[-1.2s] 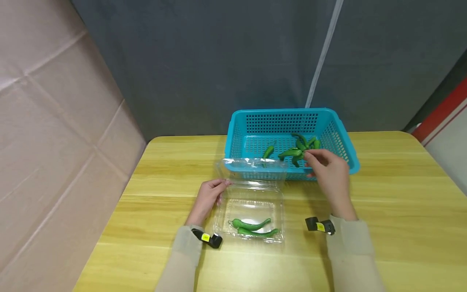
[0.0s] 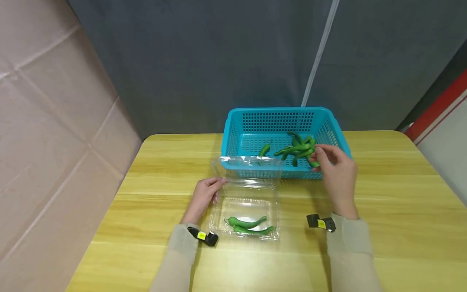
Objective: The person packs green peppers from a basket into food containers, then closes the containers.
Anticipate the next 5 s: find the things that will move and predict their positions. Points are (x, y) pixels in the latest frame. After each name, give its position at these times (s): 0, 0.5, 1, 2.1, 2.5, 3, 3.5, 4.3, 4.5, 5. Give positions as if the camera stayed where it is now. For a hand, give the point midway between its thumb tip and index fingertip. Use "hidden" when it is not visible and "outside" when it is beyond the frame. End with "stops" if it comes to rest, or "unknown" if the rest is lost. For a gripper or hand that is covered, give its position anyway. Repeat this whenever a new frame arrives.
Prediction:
pair of green peppers: (303, 150) (311, 149) (315, 152) (278, 178) (268, 190) (263, 200) (258, 207) (261, 214) (255, 216) (259, 208)
right hand: (318, 147) (331, 145) (337, 145) (291, 167) (272, 181) (264, 192) (260, 201) (260, 205) (248, 209) (236, 220)

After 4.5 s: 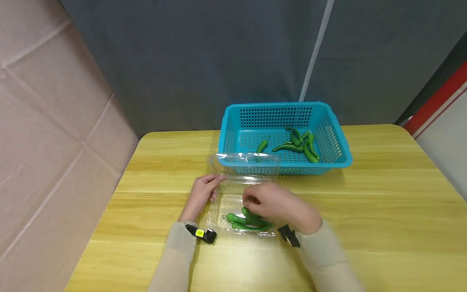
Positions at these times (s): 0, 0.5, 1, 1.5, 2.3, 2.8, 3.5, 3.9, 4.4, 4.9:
pair of green peppers: (251, 215) (255, 207) (259, 200) (254, 197) (256, 196) (248, 210) stops
right hand: (246, 206) (234, 218) (229, 222) (227, 220) (226, 219) (227, 214) (241, 199) (252, 193) (262, 185) (272, 178)

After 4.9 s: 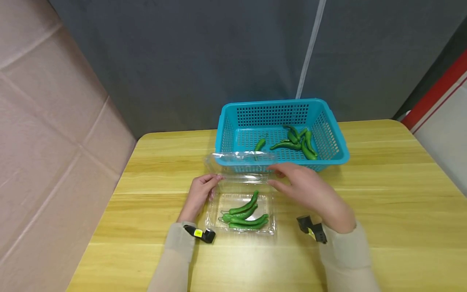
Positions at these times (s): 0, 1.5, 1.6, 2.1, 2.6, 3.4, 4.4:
right hand: (269, 176) (301, 153) (300, 153) (295, 152) (295, 147) (290, 152) (287, 162)

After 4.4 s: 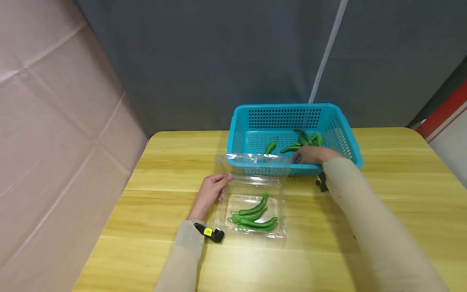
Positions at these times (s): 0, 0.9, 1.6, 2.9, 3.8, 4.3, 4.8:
long curved green pepper: hidden hidden (291, 153) (294, 141) (296, 148) (292, 158) (290, 163)
right hand: (297, 165) (297, 165) (295, 155) (296, 146) (298, 153) (293, 163) (291, 169)

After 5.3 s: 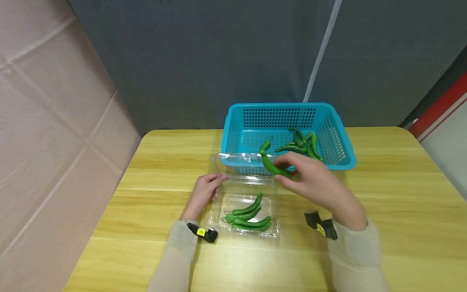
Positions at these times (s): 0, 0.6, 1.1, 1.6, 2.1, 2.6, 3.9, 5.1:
long curved green pepper: (272, 167) (258, 176) (247, 187) (239, 198) (245, 204) (246, 211) (246, 216) (249, 216)
right hand: (273, 174) (259, 181) (250, 192) (242, 201) (250, 208) (256, 214) (256, 219) (247, 210)

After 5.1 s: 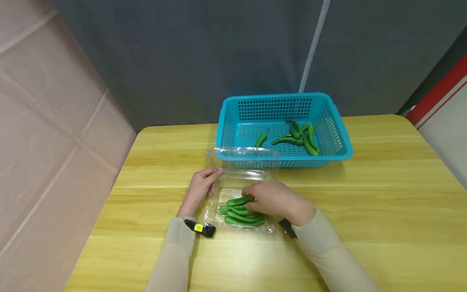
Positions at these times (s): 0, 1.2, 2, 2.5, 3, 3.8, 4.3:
right hand: (245, 205) (281, 179) (296, 146) (297, 138) (296, 140) (279, 132) (271, 126)

